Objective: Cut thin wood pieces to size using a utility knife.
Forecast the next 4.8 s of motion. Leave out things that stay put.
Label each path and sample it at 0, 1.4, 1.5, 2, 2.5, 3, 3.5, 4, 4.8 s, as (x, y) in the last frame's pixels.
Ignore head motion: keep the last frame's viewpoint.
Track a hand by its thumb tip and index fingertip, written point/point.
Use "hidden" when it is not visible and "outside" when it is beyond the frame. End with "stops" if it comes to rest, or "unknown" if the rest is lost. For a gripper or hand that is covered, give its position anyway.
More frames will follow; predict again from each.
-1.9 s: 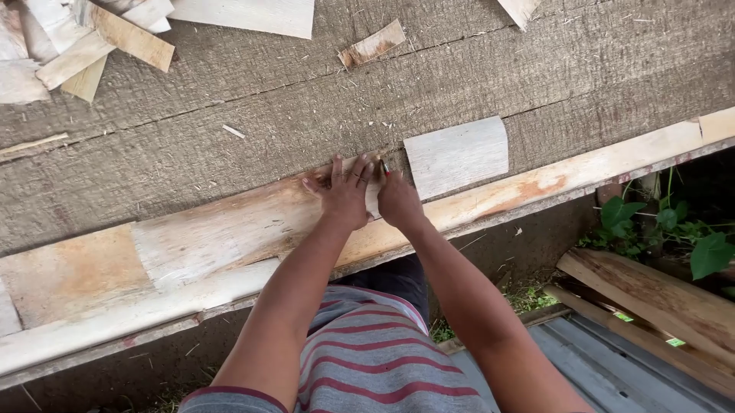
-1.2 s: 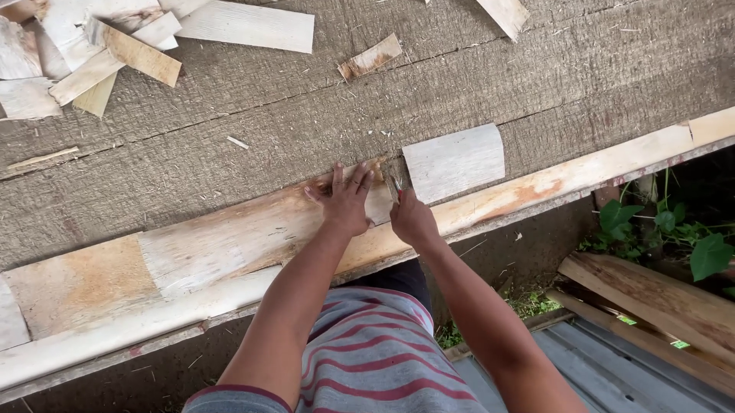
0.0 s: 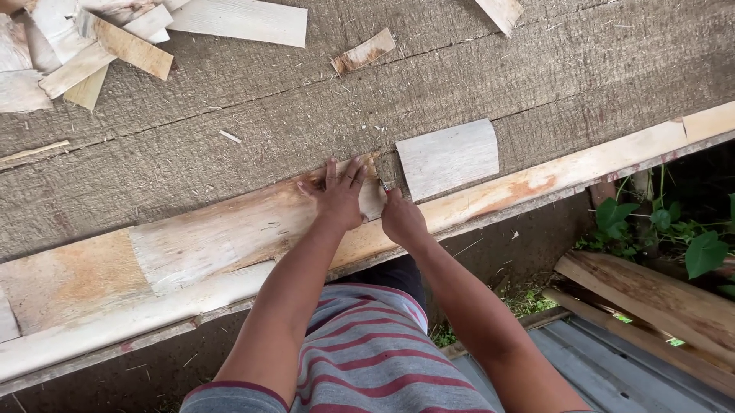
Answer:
red utility knife: (386, 190) (387, 144) (407, 144) (405, 177) (380, 169) (376, 167) (409, 219) (406, 210) (427, 182)
right hand: (386, 207)/(392, 205) (382, 158)/(390, 154) (397, 149)/(399, 146) (401, 163)/(402, 134) (378, 176)/(385, 180) (377, 178)/(382, 179) (399, 200)/(400, 207) (392, 206)/(401, 209) (406, 193)/(429, 179)

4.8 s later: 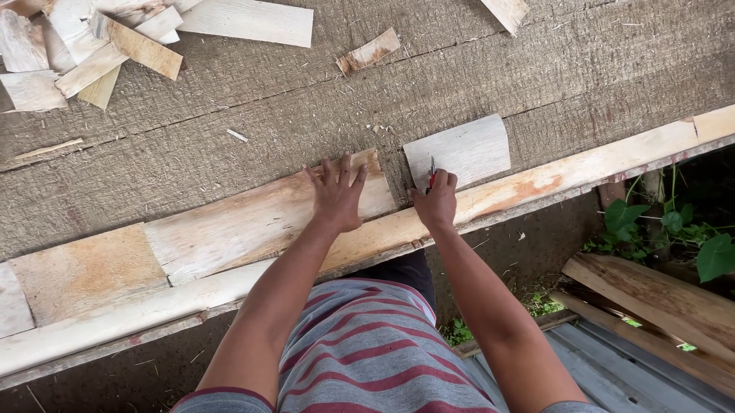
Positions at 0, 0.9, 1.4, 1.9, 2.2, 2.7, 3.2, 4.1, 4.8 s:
red utility knife: (431, 180) (405, 176) (382, 159) (362, 139) (339, 79) (296, 31) (334, 61) (381, 176) (365, 181)
wide long veneer sheet: (270, 218) (252, 181) (237, 149) (217, 149) stops
narrow pale veneer strip: (246, 21) (246, 21) (246, 21) (246, 21) (246, 21) (240, 25) (251, 47) (305, 101) (302, 104)
left hand: (359, 222)/(363, 168) (344, 189)/(347, 134) (336, 169)/(346, 109) (311, 158)/(311, 98) (314, 135)/(291, 80) (317, 135)/(294, 81) (319, 139)/(296, 85) (305, 147)/(299, 120) (332, 140)/(314, 91)
right hand: (410, 192)/(433, 178) (388, 184)/(403, 177) (363, 160)/(380, 155) (345, 143)/(357, 140) (325, 91)/(337, 67) (295, 54)/(292, 21) (335, 70)/(340, 62) (365, 172)/(366, 167) (353, 185)/(356, 180)

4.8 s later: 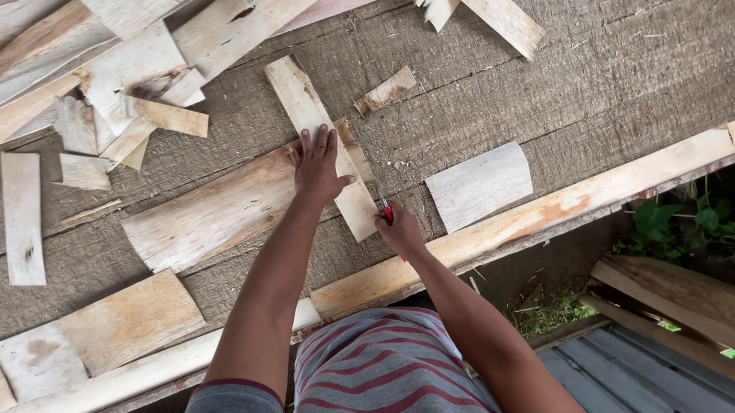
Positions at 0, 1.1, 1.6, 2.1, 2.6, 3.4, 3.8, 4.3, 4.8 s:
red utility knife: (388, 215) (387, 217) (377, 166) (370, 162) (387, 165) (391, 182) (384, 168) (366, 214) (361, 215)
wide long veneer sheet: (243, 202) (243, 202) (243, 202) (241, 197) (274, 213) (254, 165) (245, 182) (240, 188) (240, 188)
narrow pale veneer strip: (323, 147) (330, 145) (321, 144) (299, 152) (290, 180) (297, 192) (335, 182) (338, 159) (334, 161)
left hand: (354, 179)/(333, 133) (359, 181)/(330, 128) (334, 155)/(310, 123) (285, 134)/(278, 110) (276, 137)/(281, 118) (285, 148)/(288, 132) (312, 153)/(308, 140) (338, 155)/(316, 118) (347, 176)/(329, 133)
right hand: (378, 220)/(379, 214) (379, 218)/(381, 205) (357, 169)/(365, 156) (360, 132)/(359, 144) (375, 151)/(377, 144) (377, 165)/(377, 158) (368, 165)/(374, 152) (350, 233)/(365, 193) (348, 238)/(361, 196)

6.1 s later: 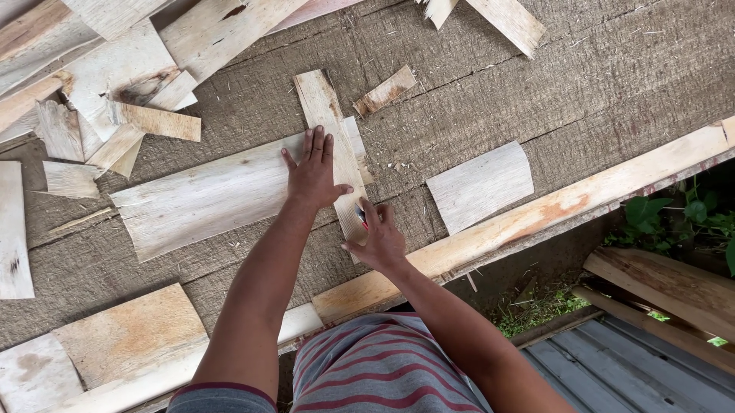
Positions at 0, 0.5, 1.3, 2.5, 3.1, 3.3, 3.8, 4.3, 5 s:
red utility knife: (363, 218) (374, 222) (365, 159) (382, 203) (392, 228) (368, 156) (357, 138) (355, 137) (371, 192)
right hand: (341, 246)/(362, 199) (354, 237)/(372, 197) (352, 138)/(360, 147) (367, 190)/(376, 194) (372, 221)/(383, 222) (363, 173)/(373, 167) (354, 158)/(363, 153) (355, 166)/(360, 155) (376, 221)/(376, 206)

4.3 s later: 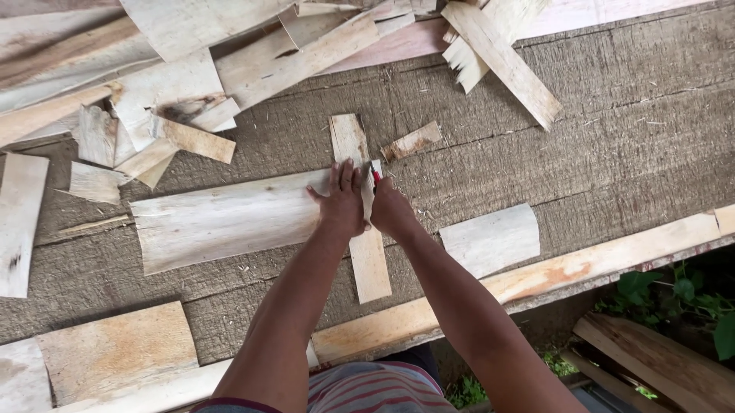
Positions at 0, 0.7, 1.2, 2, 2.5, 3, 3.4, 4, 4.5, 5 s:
red utility knife: (377, 178) (384, 233) (389, 252) (375, 177) (375, 179) (384, 238) (393, 269) (375, 180) stops
right hand: (373, 205)/(379, 196) (386, 261)/(388, 247) (391, 282)/(391, 267) (371, 203)/(378, 194) (368, 211)/(375, 199) (383, 260)/(387, 253) (396, 293)/(396, 286) (361, 223)/(379, 199) (370, 204)/(376, 196) (373, 204)/(378, 195)

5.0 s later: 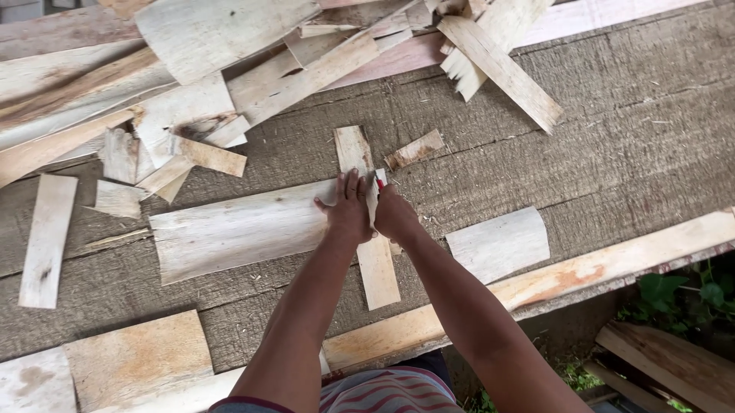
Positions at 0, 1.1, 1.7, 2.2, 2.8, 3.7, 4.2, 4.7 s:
red utility knife: (380, 185) (397, 188) (387, 170) (408, 184) (394, 233) (438, 149) (412, 75) (407, 63)
narrow pale veneer strip: (367, 217) (367, 217) (367, 217) (367, 217) (349, 226) stops
small brown-stained veneer scrap: (415, 149) (415, 149) (415, 149) (415, 149) (415, 149) (407, 154) (375, 70) hidden
left hand: (374, 235)/(363, 179) (375, 235)/(366, 181) (378, 234)/(366, 180) (379, 234)/(380, 179) (361, 242)/(359, 197) (394, 164)/(388, 148) (352, 81)/(339, 56) (304, 107)/(295, 87)
right hand: (380, 212)/(384, 203) (389, 197)/(396, 186) (369, 184)/(381, 181) (393, 196)/(402, 191) (395, 249)/(399, 239) (414, 153)/(429, 153) (390, 79)/(400, 77) (387, 60)/(398, 59)

